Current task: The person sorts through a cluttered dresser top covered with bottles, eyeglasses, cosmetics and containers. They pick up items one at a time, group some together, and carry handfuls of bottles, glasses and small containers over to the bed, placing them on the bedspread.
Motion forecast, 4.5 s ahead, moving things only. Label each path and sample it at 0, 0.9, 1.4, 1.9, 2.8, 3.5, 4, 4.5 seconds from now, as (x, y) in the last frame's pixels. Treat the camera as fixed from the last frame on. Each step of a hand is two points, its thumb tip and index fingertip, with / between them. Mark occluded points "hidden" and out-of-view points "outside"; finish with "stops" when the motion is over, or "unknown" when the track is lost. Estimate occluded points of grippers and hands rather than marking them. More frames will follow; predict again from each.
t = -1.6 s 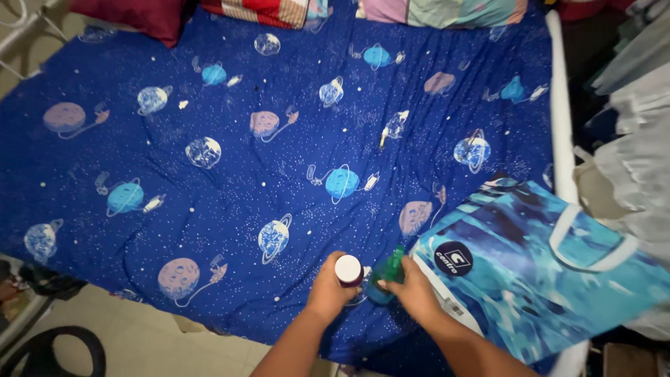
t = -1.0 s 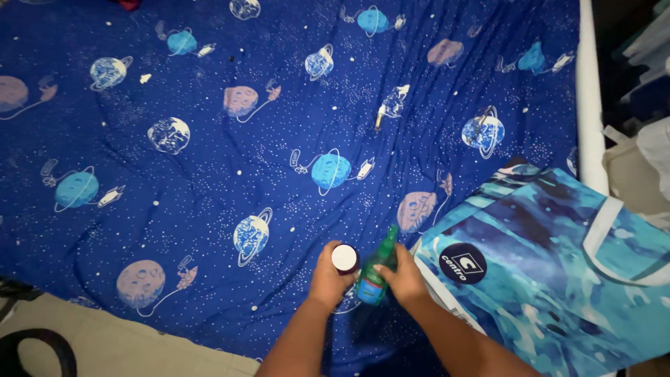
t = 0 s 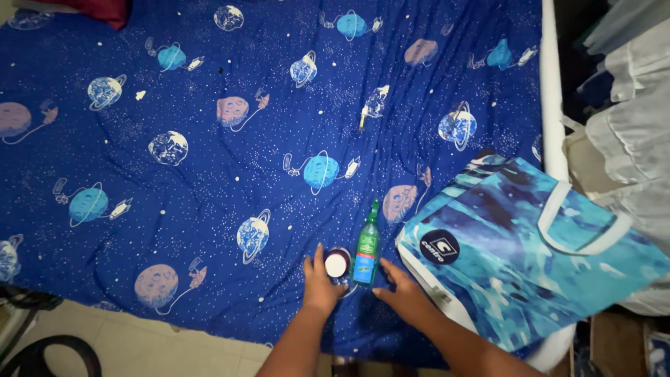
left hand: (348, 289)/(317, 242) outside unknown
right hand: (372, 291)/(381, 255) outside unknown

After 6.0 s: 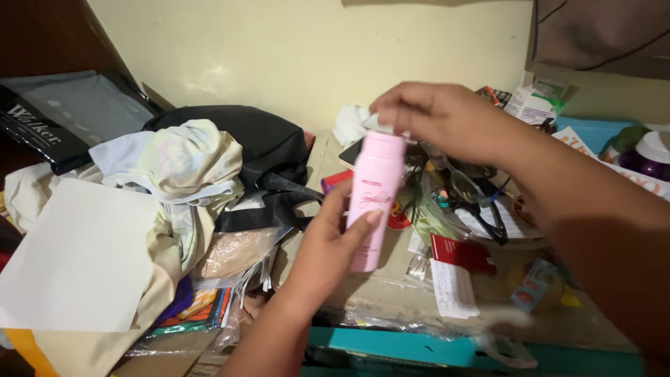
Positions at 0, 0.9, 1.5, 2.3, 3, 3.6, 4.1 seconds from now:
pink lotion bottle: (374, 200) (302, 198) (281, 200) (285, 192) (385, 194) (367, 201) (365, 218)
white foam bra pad: (377, 124) (366, 109) (287, 173) (218, 228) stops
long orange carton: (488, 96) (488, 96) (488, 96) (488, 96) (462, 111) (450, 107) (448, 114)
left hand: (377, 216)/(367, 181) (311, 212)/(305, 183) (295, 216)/(280, 185) (298, 212)/(285, 172) (388, 220)/(381, 178) (373, 229)/(365, 191) (369, 235)/(370, 206)
right hand: (391, 118)/(379, 114) (384, 104)/(386, 80) (341, 171)/(325, 150) (315, 178)/(305, 163) (475, 105)/(491, 72) (458, 104)/(465, 80) (457, 87)/(466, 38)

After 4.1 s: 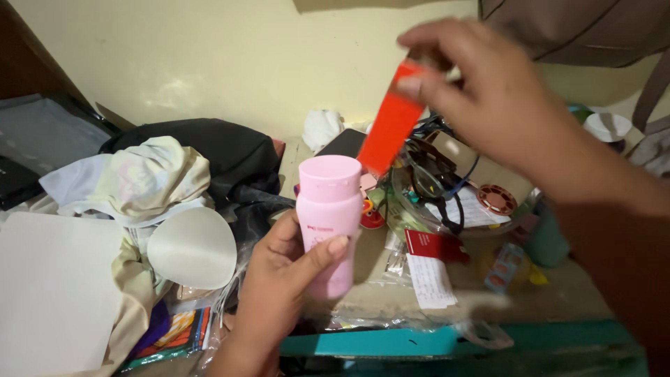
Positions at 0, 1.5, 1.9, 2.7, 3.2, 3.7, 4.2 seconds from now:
pink lotion bottle: (330, 224) (384, 277) (410, 280) outside outside hidden hidden
long orange carton: (394, 117) (446, 195) (467, 202) outside hidden hidden hidden
small round jar with blue label: (504, 267) (508, 264) (520, 273) (399, 371) outside outside hidden
left hand: (338, 240)/(338, 211) (388, 283)/(392, 248) (420, 292)/(418, 254) outside/(327, 376) outside unknown
right hand: (406, 89)/(410, 41) (485, 286)/(513, 237) (495, 296)/(515, 239) outside/(389, 327) outside outside unknown

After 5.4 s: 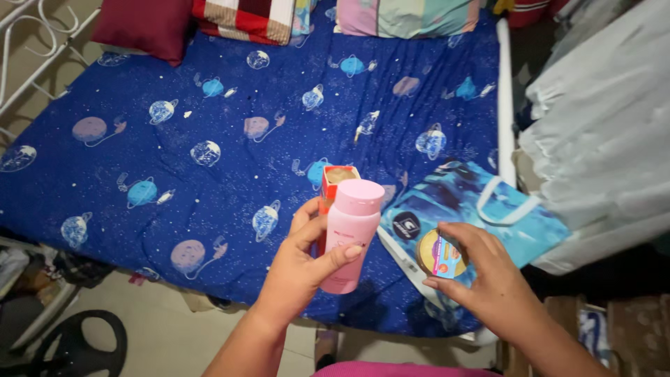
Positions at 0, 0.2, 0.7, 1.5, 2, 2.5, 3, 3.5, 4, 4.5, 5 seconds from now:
pink lotion bottle: (350, 236) (316, 221) (292, 202) (312, 210) (319, 219) (315, 223) (328, 204) (337, 204) (337, 204) (337, 204) hidden
long orange carton: (332, 194) (305, 184) (284, 180) (303, 201) (311, 208) (314, 204) (326, 201) (326, 201) (326, 201) (326, 201) hidden
small round jar with blue label: (443, 254) (384, 227) (330, 199) (324, 204) (327, 211) (324, 207) (329, 206) hidden hidden hidden hidden
left hand: (355, 253)/(353, 223) (311, 226)/(313, 203) (280, 201)/(282, 185) (311, 211)/(306, 200) (319, 220)/(316, 209) (317, 221)/(308, 200) (323, 202)/(321, 193) (336, 202)/(331, 184) (372, 158)/(384, 124) (532, 234)/(577, 172) outside
right hand: (432, 284)/(444, 225) (375, 254)/(385, 200) (326, 219)/(330, 176) (325, 215)/(323, 193) (329, 219)/(324, 199) (328, 226)/(327, 203) (330, 229)/(330, 204) (351, 219)/(361, 194) (418, 196)/(438, 162) (605, 319)/(664, 273) outside

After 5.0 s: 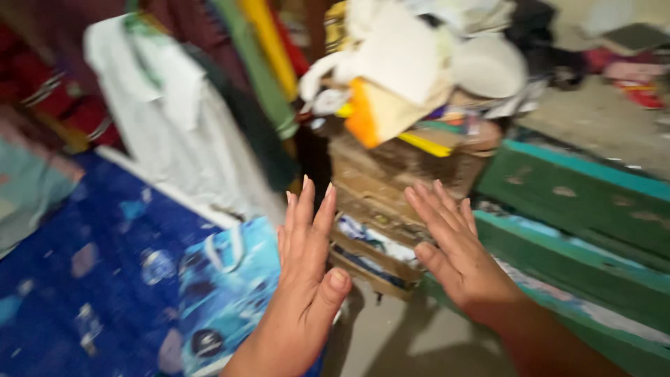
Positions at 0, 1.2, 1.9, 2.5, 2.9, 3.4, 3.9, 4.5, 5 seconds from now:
left hand: (348, 271)/(328, 194) outside outside outside outside outside outside outside outside
right hand: (418, 250)/(410, 195) outside outside outside outside outside outside outside outside

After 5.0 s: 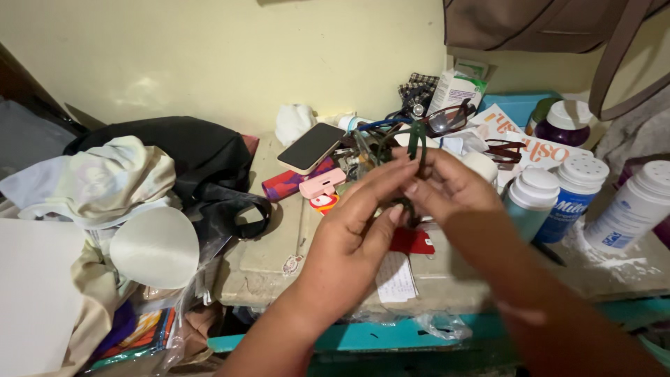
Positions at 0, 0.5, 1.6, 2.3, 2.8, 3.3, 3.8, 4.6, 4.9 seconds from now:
green-framed eyeglasses: (416, 168) (442, 151) (432, 152) (432, 152) (406, 141) (361, 185) (310, 217) (301, 215) (300, 215)
clear bowl filled with eyeglasses and a hand fan: (424, 159) (424, 159) (421, 173) (414, 167) (390, 166) (336, 207) (293, 241) stops
left hand: (397, 214)/(410, 172) (363, 196)/(348, 161) (376, 192)/(377, 175) (364, 192)/(360, 164) (340, 195)/(335, 163) (281, 246)/(272, 207) (237, 290)/(230, 253) (236, 286)/(225, 250) (229, 279)/(221, 250)
right hand: (409, 185)/(397, 159) (438, 141)/(434, 105) (467, 236)/(461, 221) (456, 223)/(455, 213) (445, 220)/(438, 209) (411, 277)/(400, 250) (364, 300)/(350, 279) (391, 186)/(359, 183) (373, 177)/(342, 184)

